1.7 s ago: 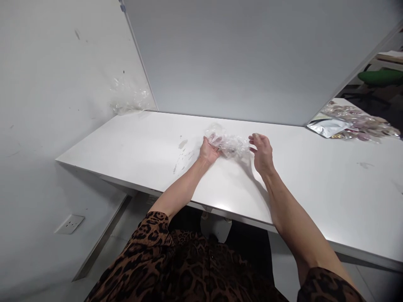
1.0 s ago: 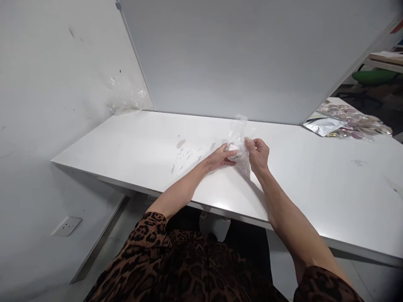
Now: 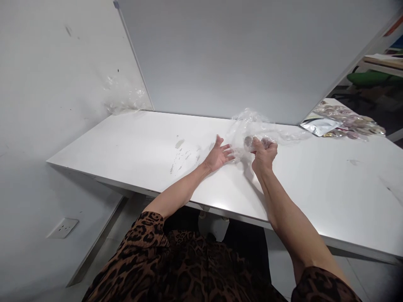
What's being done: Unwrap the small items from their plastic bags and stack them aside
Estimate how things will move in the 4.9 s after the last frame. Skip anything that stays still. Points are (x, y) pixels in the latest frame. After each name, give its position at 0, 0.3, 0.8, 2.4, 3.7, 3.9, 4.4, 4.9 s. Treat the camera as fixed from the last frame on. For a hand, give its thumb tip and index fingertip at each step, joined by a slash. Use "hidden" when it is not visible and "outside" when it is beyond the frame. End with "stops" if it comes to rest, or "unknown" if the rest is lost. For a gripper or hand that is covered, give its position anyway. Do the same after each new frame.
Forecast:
clear plastic bag: (255, 134) (241, 134) (243, 139) (236, 168) (252, 155) (256, 157) (257, 159) (263, 159)
small clear tape rolls: (251, 143) (236, 148) (232, 153) (234, 150) (229, 150) (224, 146) (234, 150) (232, 152)
left hand: (223, 136)/(226, 138) (230, 140)/(228, 144) (219, 134)/(222, 140) (214, 137)/(198, 133) (227, 148)/(227, 143) (223, 148)/(223, 141) (230, 153)/(227, 155) (215, 151)/(215, 158)
right hand: (252, 137)/(263, 141) (243, 140)/(249, 142) (237, 147)/(240, 139) (239, 145)/(245, 149) (283, 133)/(285, 135) (292, 134)/(296, 136) (294, 135)/(294, 140) (316, 137)/(315, 145)

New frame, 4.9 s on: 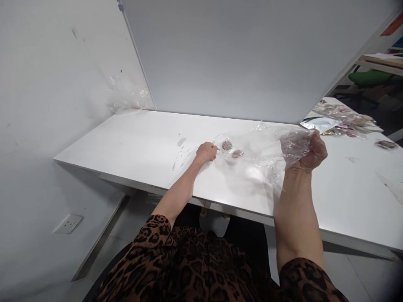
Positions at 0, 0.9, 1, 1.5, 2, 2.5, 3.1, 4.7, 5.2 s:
clear plastic bag: (262, 156) (259, 161) (255, 156) (252, 160) (249, 166) (247, 166) (257, 165) (245, 175) (245, 175)
small clear tape rolls: (232, 149) (227, 160) (226, 160) (227, 159) (222, 150) (216, 150) (208, 145) (335, 166) (373, 169)
left hand: (215, 149)/(215, 155) (224, 159)/(225, 153) (224, 160)/(223, 154) (226, 162)/(220, 149) (227, 148)/(220, 144) (225, 149)/(217, 144) (207, 139)/(207, 137) (230, 152)/(231, 138) (237, 158)/(237, 143)
right hand: (311, 133)/(310, 142) (236, 160)/(235, 157) (229, 163)/(228, 160) (230, 161)/(236, 151) (229, 154)/(235, 149) (225, 162)/(230, 146) (247, 153)/(242, 142) (361, 149)/(345, 161) (368, 156)/(388, 156)

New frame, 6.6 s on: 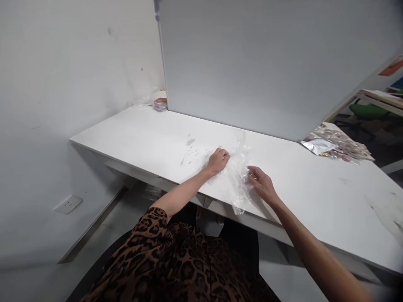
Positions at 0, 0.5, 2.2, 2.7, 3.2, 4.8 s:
clear plastic bag: (232, 174) (222, 173) (126, 138) (126, 138) (126, 138) (148, 128)
clear plastic bag: (160, 103) (160, 103) hidden (156, 104) (159, 111) (220, 145)
clear plastic bag: (160, 107) (160, 107) (160, 107) (160, 104) (160, 110) (238, 155)
purple packets: hidden (159, 106) (159, 106) (161, 104) (161, 110) (230, 151)
left hand: (228, 156)/(229, 157) (225, 183)/(224, 161) (172, 105)/(162, 97) (161, 110)/(157, 105) (160, 122)/(158, 112) (139, 114)/(128, 114)
right hand: (248, 174)/(247, 168) (219, 167)/(221, 161) unknown

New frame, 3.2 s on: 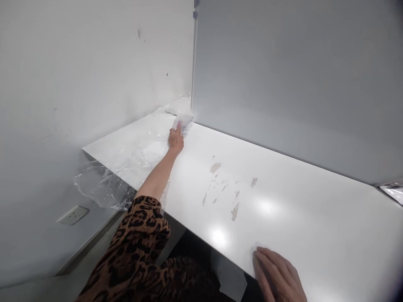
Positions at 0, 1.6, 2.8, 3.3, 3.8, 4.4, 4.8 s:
clear plastic bag: (123, 168) (165, 143) (162, 163) stops
clear plastic bag: (181, 122) (265, 185) (259, 179) (259, 180) (257, 176) (311, 198) (297, 183)
clear plastic bag: (185, 126) (299, 211) (305, 207) (366, 226) stops
purple packets: (186, 127) (284, 201) (299, 205) (355, 226) stops
small red and white box: hidden (267, 182) (254, 177) (262, 194) (256, 188) (285, 211) (280, 202)
small red and white box: hidden (264, 184) hidden hidden (248, 187) (265, 196) (267, 197)
left hand: (180, 134)/(180, 123) (158, 125)/(146, 124) (245, 168)/(245, 171) (252, 182)/(248, 188) (245, 172)/(239, 179) (262, 182)/(254, 186) (247, 174)/(255, 176)

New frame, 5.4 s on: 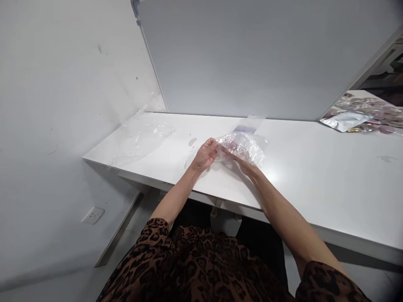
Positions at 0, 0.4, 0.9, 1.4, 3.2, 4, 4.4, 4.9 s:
clear plastic bag: (241, 148) (251, 154) (210, 135) (173, 125) (141, 143) stops
clear plastic bag: (247, 128) (247, 128) (247, 128) (247, 128) hidden (252, 117) (233, 133) (226, 129)
purple packets: (244, 131) (244, 131) (244, 131) (244, 131) hidden (240, 126) (233, 133) (226, 132)
small red and white box: (232, 148) (234, 154) (237, 155) (251, 163) stops
small red and white box: hidden hidden (230, 176) (225, 176) (252, 179) stops
left hand: (219, 139)/(214, 145) (231, 140)/(224, 146) (185, 125)/(188, 130) (148, 124)/(154, 125) unknown
right hand: (226, 149)/(225, 148) (229, 149)/(227, 147) (233, 155)/(233, 145) (216, 181)/(213, 170) (238, 147)/(238, 139) (236, 139)/(244, 128) (228, 150)/(227, 151) (220, 157)/(221, 159)

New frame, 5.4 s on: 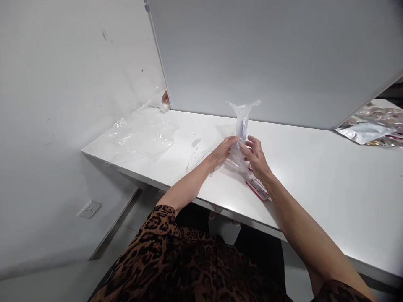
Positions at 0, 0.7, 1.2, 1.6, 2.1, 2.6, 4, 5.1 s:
clear plastic bag: (241, 134) (240, 135) (232, 135) (233, 139) (186, 117) hidden (146, 136) (146, 136)
purple packets: (242, 132) (249, 133) (252, 137) (258, 139) (270, 135) (265, 139) hidden hidden
left hand: (238, 135)/(241, 138) (220, 130)/(224, 132) (236, 136)/(233, 138) (242, 145)/(238, 145) (169, 117)/(172, 115) unknown
right hand: (241, 144)/(246, 137) (259, 145)/(262, 139) (250, 146)/(255, 137) (252, 140)/(255, 140) (269, 139)/(274, 132) (264, 142)/(269, 135) unknown

